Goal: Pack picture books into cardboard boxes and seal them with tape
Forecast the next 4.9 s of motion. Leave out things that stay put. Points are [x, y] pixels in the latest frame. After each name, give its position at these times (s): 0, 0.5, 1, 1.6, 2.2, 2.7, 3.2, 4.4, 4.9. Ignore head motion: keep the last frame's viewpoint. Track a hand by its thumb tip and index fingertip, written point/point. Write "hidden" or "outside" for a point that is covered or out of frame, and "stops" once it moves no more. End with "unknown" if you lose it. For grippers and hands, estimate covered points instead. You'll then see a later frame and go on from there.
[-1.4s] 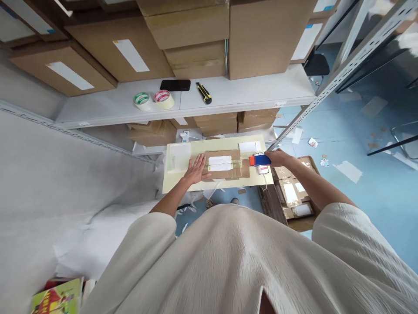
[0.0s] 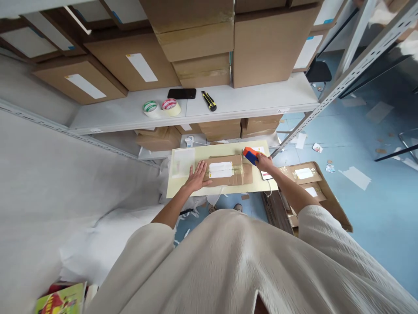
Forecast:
small cardboard box with white labels: [223, 170] [225, 170] [222, 173] [211, 148] [217, 162] [217, 167] [211, 151] [215, 164] [216, 164]
left hand: [211, 179]/[207, 163] [212, 180]/[208, 163] [208, 162]/[203, 154] [192, 161]/[184, 152] [201, 168]/[195, 160] [204, 170]/[197, 161] [188, 157]/[193, 155] [203, 175]/[204, 172] [207, 185]/[206, 176]
right hand: [256, 161]/[255, 157] [249, 157]/[251, 153] [238, 157]/[239, 153] [233, 156]/[236, 149] [230, 164]/[234, 155] [228, 165]/[234, 158] [232, 153]/[230, 149] [230, 165]/[229, 163] [226, 166]/[223, 146]

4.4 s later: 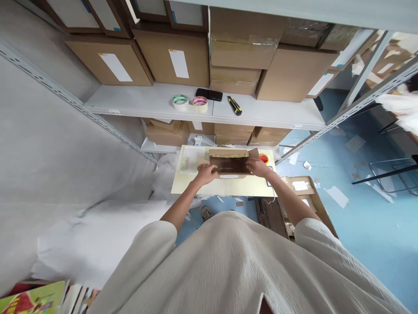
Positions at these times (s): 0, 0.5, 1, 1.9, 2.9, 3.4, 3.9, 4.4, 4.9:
white wrapped picture book: [193, 159] [193, 159] [193, 159] [193, 158] [197, 158] [189, 140] [231, 142] [233, 151] [229, 160]
left hand: [218, 172]/[218, 170] [219, 183]/[219, 174] [217, 182]/[219, 173] [185, 163]/[182, 161] [190, 162]/[188, 161] [176, 147]/[176, 144] [213, 138]/[216, 134] [218, 147]/[222, 144] [219, 156]/[222, 151]
right hand: [245, 166]/[243, 165] [240, 167]/[238, 149] [239, 176]/[234, 151] [241, 176]/[235, 151] [239, 176]/[235, 152] [239, 175]/[234, 152] [239, 173]/[241, 151] [246, 169]/[253, 149] [247, 168]/[252, 149]

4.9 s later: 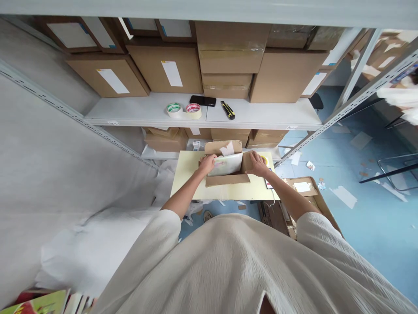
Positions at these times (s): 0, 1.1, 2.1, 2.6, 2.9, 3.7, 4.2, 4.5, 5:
blue and orange tape dispenser: [264, 160] [264, 160] [264, 160] [264, 160] [255, 161] [257, 157] [243, 156] [234, 156] [234, 156]
left hand: [215, 161]/[218, 156] [212, 170]/[208, 160] [215, 173]/[217, 162] [218, 175]/[216, 161] [218, 174]/[216, 162] [217, 174]/[215, 162] [218, 174]/[215, 162] [216, 170]/[216, 160] [222, 158]/[218, 154]
right hand: [245, 172]/[249, 152] [244, 155]/[241, 158] [238, 170]/[238, 162] [239, 167]/[238, 159] [256, 161]/[257, 159] [263, 160]/[261, 158] unknown

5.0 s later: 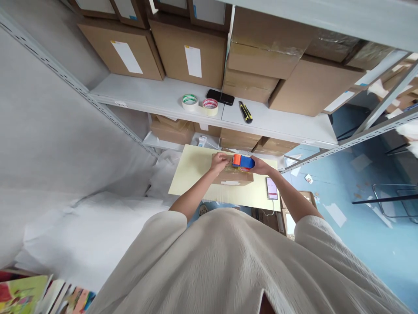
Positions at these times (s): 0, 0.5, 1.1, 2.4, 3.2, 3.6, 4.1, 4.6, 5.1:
blue and orange tape dispenser: [243, 161] [241, 161] [235, 160] [232, 162] [239, 162] [271, 167] [266, 169] [264, 166] [263, 164]
left hand: [230, 161]/[226, 156] [213, 160]/[207, 155] [204, 163]/[197, 159] [212, 168]/[212, 164] [223, 173]/[220, 157] stops
right hand: [243, 171]/[246, 162] [245, 169]/[247, 162] [244, 167]/[243, 161] [242, 167]/[241, 161] [247, 171]/[245, 163] [281, 174]/[278, 169] [275, 176]/[270, 169] unknown

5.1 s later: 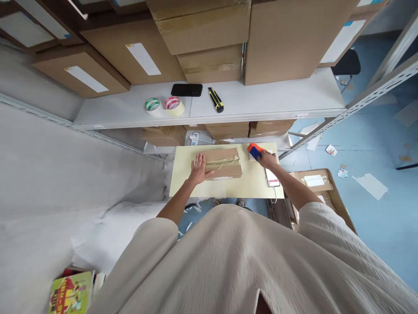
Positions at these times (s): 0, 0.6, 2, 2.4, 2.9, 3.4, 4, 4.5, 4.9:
blue and orange tape dispenser: [255, 152] [253, 159] [253, 159] [253, 159] [253, 159] [254, 158] [253, 157] [240, 168] [233, 176]
small cardboard box with white labels: [221, 164] [219, 165] [214, 176] [210, 171] [212, 180] stops
left hand: [213, 170]/[204, 155] [208, 172]/[197, 159] [194, 170]/[191, 170] [191, 162]/[189, 164] [194, 169]/[191, 171] [221, 199]/[222, 179] unknown
right hand: [258, 157]/[260, 155] [243, 172]/[240, 168] [227, 164]/[239, 170] [226, 167]/[229, 169] [226, 174]/[231, 178] [250, 165]/[253, 159] [252, 161]/[254, 159] [239, 174]/[244, 171] [233, 187]/[241, 178]

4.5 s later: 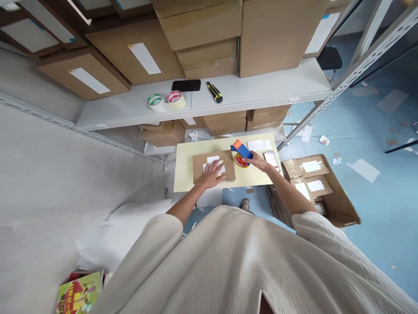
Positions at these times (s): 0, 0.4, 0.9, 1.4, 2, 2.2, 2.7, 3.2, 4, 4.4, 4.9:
blue and orange tape dispenser: [242, 153] [236, 160] [236, 162] [247, 165] [254, 181] [250, 184] [246, 186] [245, 187] [248, 173] [250, 169] [251, 180]
small cardboard box with white labels: [214, 167] [214, 168] [214, 168] [214, 168] [214, 168] [214, 168] [214, 168] [213, 166] [218, 162] [217, 158] [220, 155]
left hand: [224, 176]/[224, 164] [223, 150]/[223, 151] [227, 156]/[222, 153] [229, 157]/[224, 148] [236, 157]/[239, 148] [237, 160]/[240, 151] [236, 163]/[239, 158] [236, 165]/[238, 162] [235, 166]/[239, 153] [235, 151]/[232, 138] [235, 152]/[231, 139]
right hand: [241, 159]/[246, 156] [237, 171]/[243, 163] [235, 172]/[243, 164] [246, 173]/[254, 167] [250, 190]/[254, 186] [247, 193]/[250, 189] [243, 195]/[245, 191] [242, 196]/[244, 191] [246, 178]/[248, 177] [247, 173]/[249, 174] [250, 187]/[250, 185]

